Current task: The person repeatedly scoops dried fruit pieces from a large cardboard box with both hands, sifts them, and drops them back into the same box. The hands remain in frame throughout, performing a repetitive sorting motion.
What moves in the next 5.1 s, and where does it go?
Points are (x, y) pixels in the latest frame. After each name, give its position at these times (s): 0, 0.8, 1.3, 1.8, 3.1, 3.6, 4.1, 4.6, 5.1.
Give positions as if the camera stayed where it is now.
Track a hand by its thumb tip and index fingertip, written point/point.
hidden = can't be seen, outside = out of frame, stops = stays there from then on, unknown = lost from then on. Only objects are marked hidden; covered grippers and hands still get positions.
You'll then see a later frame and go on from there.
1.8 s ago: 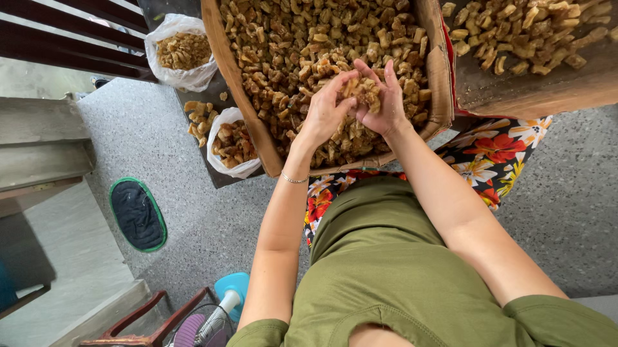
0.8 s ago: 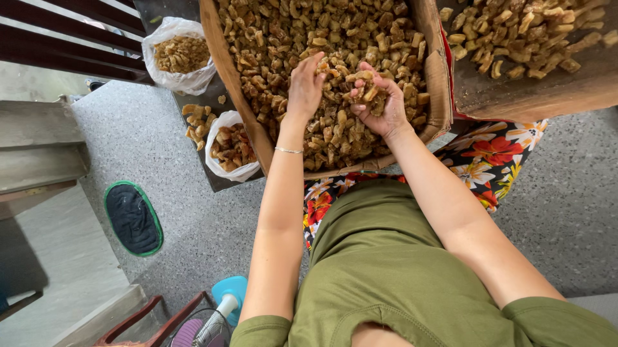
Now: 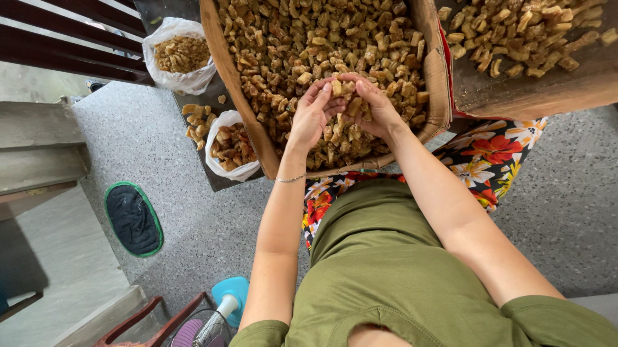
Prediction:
handful of dried fruit pieces: hidden hidden hidden hidden hidden (336, 100) (372, 90) stops
left hand: (326, 86)/(335, 80) (319, 80)/(335, 85) (344, 79)/(342, 85) (335, 75)/(340, 72) (360, 148)/(360, 111) (334, 105)/(332, 87) (345, 88)/(347, 57) (344, 93)/(348, 72) (377, 109)/(365, 94)
right hand: (359, 84)/(344, 79) (353, 87)/(345, 91) (351, 88)/(346, 92) (363, 78)/(347, 83) unknown

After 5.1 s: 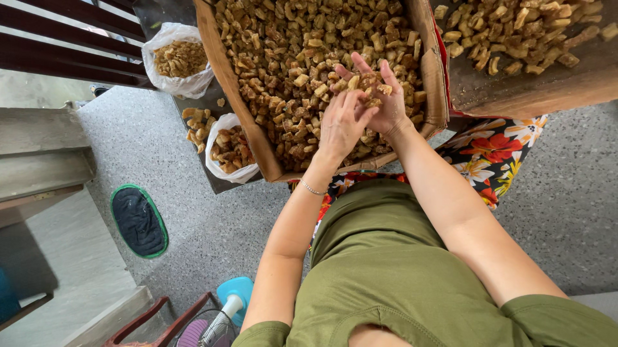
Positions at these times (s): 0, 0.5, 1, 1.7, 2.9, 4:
left hand: (374, 110)/(362, 95) (334, 94)/(341, 86) (357, 102)/(359, 83) (351, 95)/(350, 75) (333, 80)/(334, 58) (344, 94)/(346, 67)
right hand: (388, 61)/(354, 56) (392, 59)/(355, 55) (395, 57)/(355, 56) (395, 56)/(355, 55) (374, 65)/(351, 70) (405, 55)/(364, 55)

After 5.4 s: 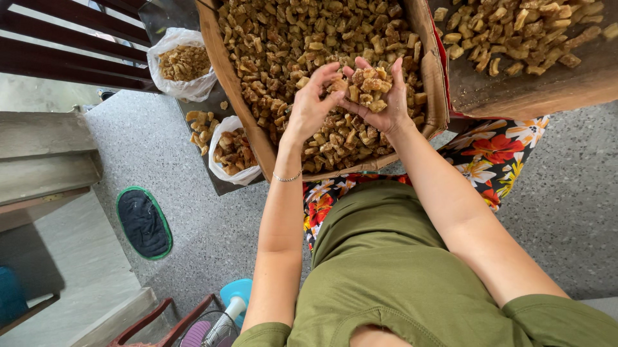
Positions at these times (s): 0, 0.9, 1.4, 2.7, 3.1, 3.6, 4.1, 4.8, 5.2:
handful of dried fruit pieces: (370, 88) (381, 79) (375, 87) hidden hidden hidden hidden hidden hidden
handful of dried fruit pieces: hidden hidden hidden hidden (353, 98) (369, 85) stops
left hand: (342, 95)/(337, 64) (321, 104)/(326, 91) (353, 91)/(360, 64) (321, 139)/(316, 121) (337, 80)/(351, 67) (339, 80)/(345, 64) (367, 105)/(364, 87) (353, 88)/(365, 90) (368, 98)/(371, 86)
right hand: (406, 59)/(360, 59) (420, 54)/(378, 48) (411, 58)/(362, 56) outside (382, 65)/(348, 73) (389, 64)/(360, 61) (385, 66)/(356, 65) (396, 63)/(361, 65) (391, 62)/(357, 65)

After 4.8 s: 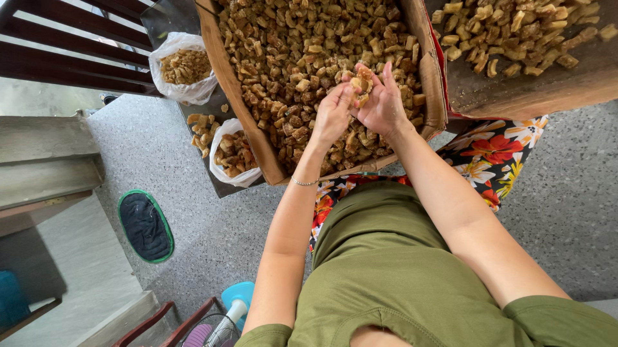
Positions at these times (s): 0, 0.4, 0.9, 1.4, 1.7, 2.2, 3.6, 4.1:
handful of dried fruit pieces: (361, 85) (361, 83) (358, 94) (368, 86) (391, 78) (385, 78) (361, 90) (356, 98)
left hand: (349, 89)/(361, 91) (364, 99)/(368, 87) (327, 57)/(345, 54) (323, 74)/(322, 65) (371, 117)/(359, 89) (318, 126)/(305, 110) (351, 94)/(351, 77) (343, 96)/(342, 87)
right hand: (392, 64)/(357, 67) (387, 63)/(354, 66) (392, 63)/(350, 66) (396, 57)/(365, 59) (418, 50)/(394, 48) (410, 51)/(384, 50) (388, 62)/(350, 64) (362, 79)/(350, 80)

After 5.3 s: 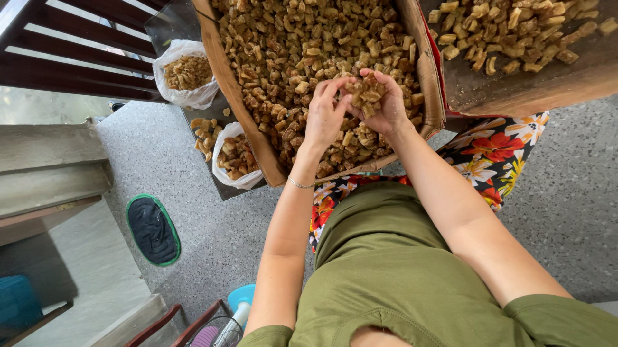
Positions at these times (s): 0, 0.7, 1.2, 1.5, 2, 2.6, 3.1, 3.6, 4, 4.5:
handful of dried fruit pieces: (366, 94) (363, 92) (369, 93) (365, 92) (363, 97) (364, 94) (459, 12) hidden hidden hidden
left hand: (348, 98)/(348, 81) (303, 82)/(303, 71) (319, 124)/(320, 110) (325, 129)/(329, 115) (349, 102)/(350, 87) (330, 110)/(331, 91) (385, 155)/(388, 112) (360, 131)/(360, 111) (326, 114)/(325, 94) (341, 90)/(348, 68)
right hand: (376, 72)/(364, 71) (386, 61)/(356, 67) (388, 62)/(360, 63) (387, 62)/(359, 63) (381, 65)/(353, 67) (380, 65)/(357, 64) outside unknown

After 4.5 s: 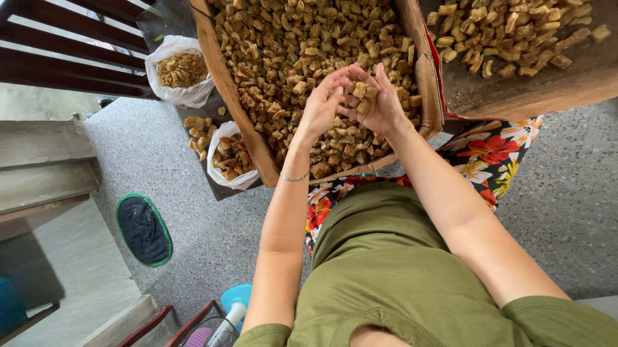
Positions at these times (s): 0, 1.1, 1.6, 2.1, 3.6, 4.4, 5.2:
handful of dried fruit pieces: (362, 97) (396, 74) (352, 94) (360, 91) (360, 92) (362, 97) hidden
left hand: (341, 90)/(348, 68) (350, 111)/(350, 90) (346, 95)/(340, 76) (339, 82)/(335, 62) (318, 80)/(325, 69) (317, 105)/(307, 83) (358, 134)/(338, 102)
right hand: (384, 64)/(352, 69) (422, 48)/(403, 43) (380, 61)/(349, 64) (378, 66)/(353, 66) (377, 67)/(356, 64) (375, 68)/(358, 71) unknown

